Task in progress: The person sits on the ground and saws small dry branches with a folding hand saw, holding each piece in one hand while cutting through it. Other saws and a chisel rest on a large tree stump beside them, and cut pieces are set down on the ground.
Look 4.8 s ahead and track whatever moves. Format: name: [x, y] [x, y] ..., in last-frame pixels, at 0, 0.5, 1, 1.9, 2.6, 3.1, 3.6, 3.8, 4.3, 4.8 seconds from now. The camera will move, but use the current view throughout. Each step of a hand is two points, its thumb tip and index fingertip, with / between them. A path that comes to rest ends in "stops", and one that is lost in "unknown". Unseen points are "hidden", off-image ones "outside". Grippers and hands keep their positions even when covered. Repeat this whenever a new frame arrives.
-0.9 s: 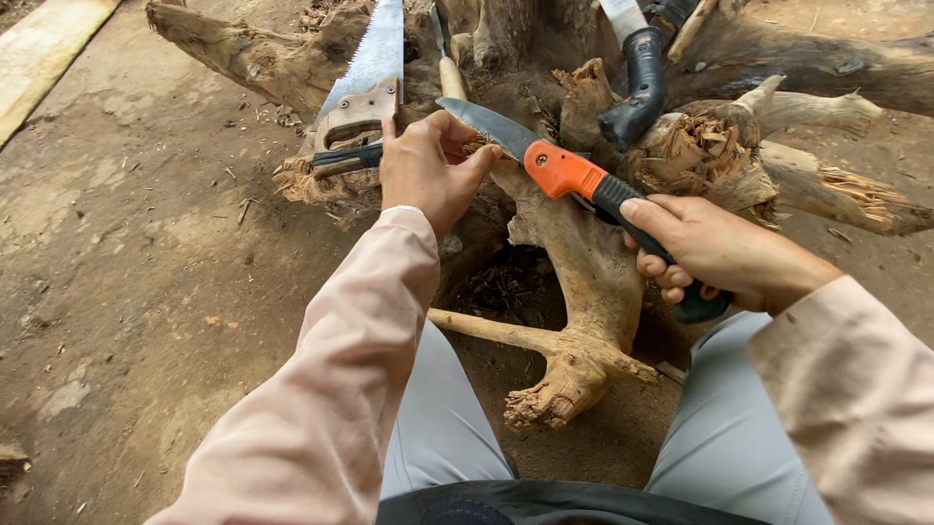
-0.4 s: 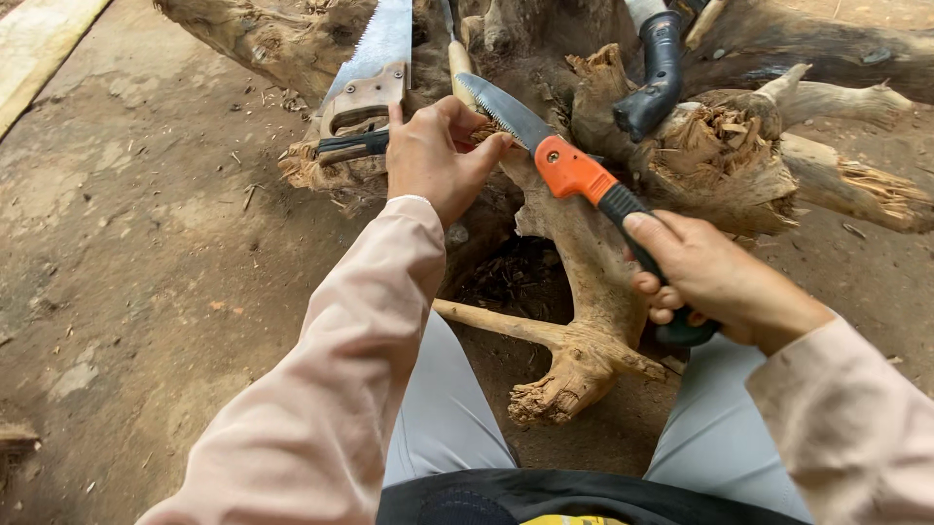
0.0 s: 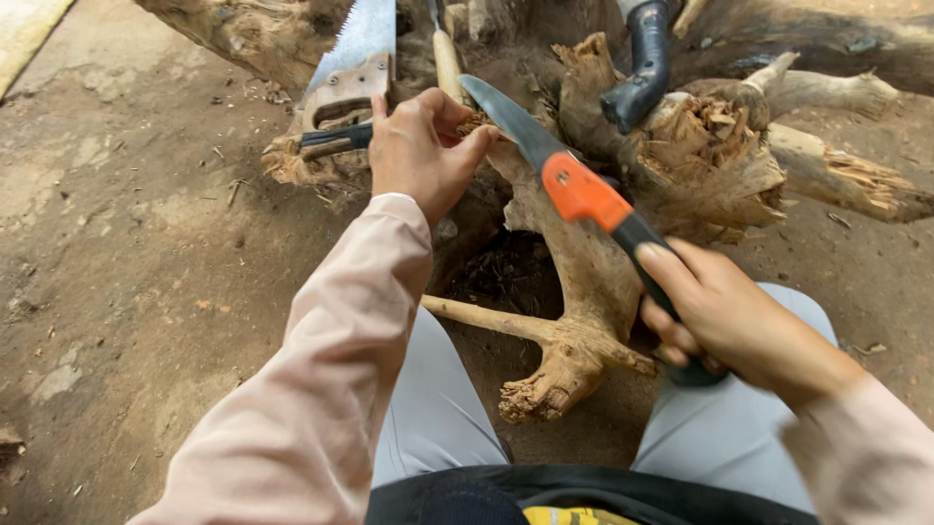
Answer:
orange and black folding saw: [594, 200] [578, 189] [616, 208] [680, 241] [576, 169] [577, 179] [576, 179] [640, 250] [636, 244] [647, 257]
left hand: [494, 132]/[464, 128] [495, 132]/[467, 129] [496, 134]/[465, 130] [490, 137]/[462, 134] [491, 131]/[461, 127] [479, 111]/[449, 126] [463, 113]/[450, 137] stops
right hand: [654, 264]/[653, 300] [629, 250]/[628, 287] [680, 263]/[683, 300] [737, 285]/[746, 328] [632, 222]/[649, 261] [629, 233]/[648, 277] [625, 234]/[640, 275] [685, 301]/[695, 337] [679, 297]/[686, 331] [726, 332]/[728, 368]

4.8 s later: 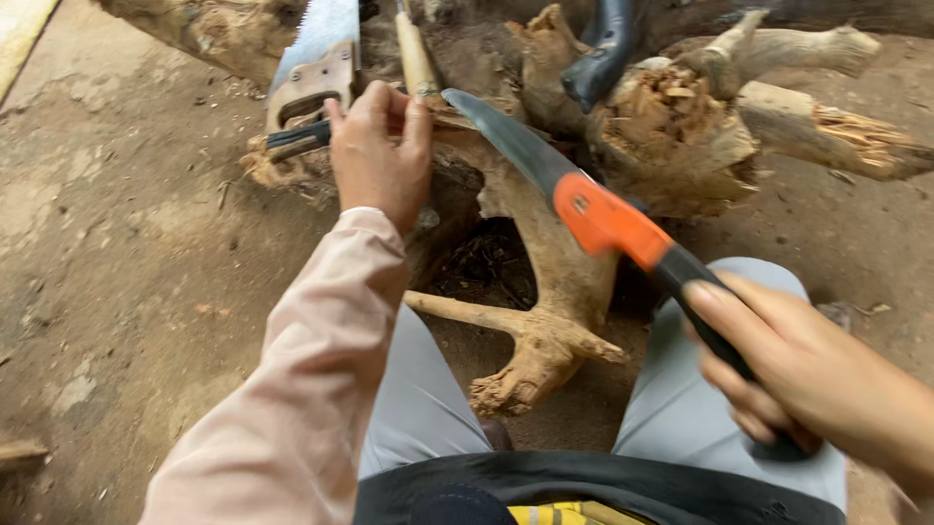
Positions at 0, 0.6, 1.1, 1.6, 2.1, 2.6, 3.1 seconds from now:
orange and black folding saw: [628, 229] [741, 289] [609, 247] [586, 219] [558, 174] [541, 145] [539, 143]
left hand: [416, 98]/[409, 122] [432, 125]/[409, 109] [444, 159]/[446, 104] [403, 92]/[418, 103] [430, 127]/[419, 109] [434, 123]/[421, 106] [436, 119]/[423, 102]
right hand: [711, 302]/[715, 338] [893, 389]/[863, 385] [704, 335]/[677, 349] [658, 289]/[651, 325] [626, 228]/[634, 272] [613, 188]/[622, 234] [608, 186]/[619, 235]

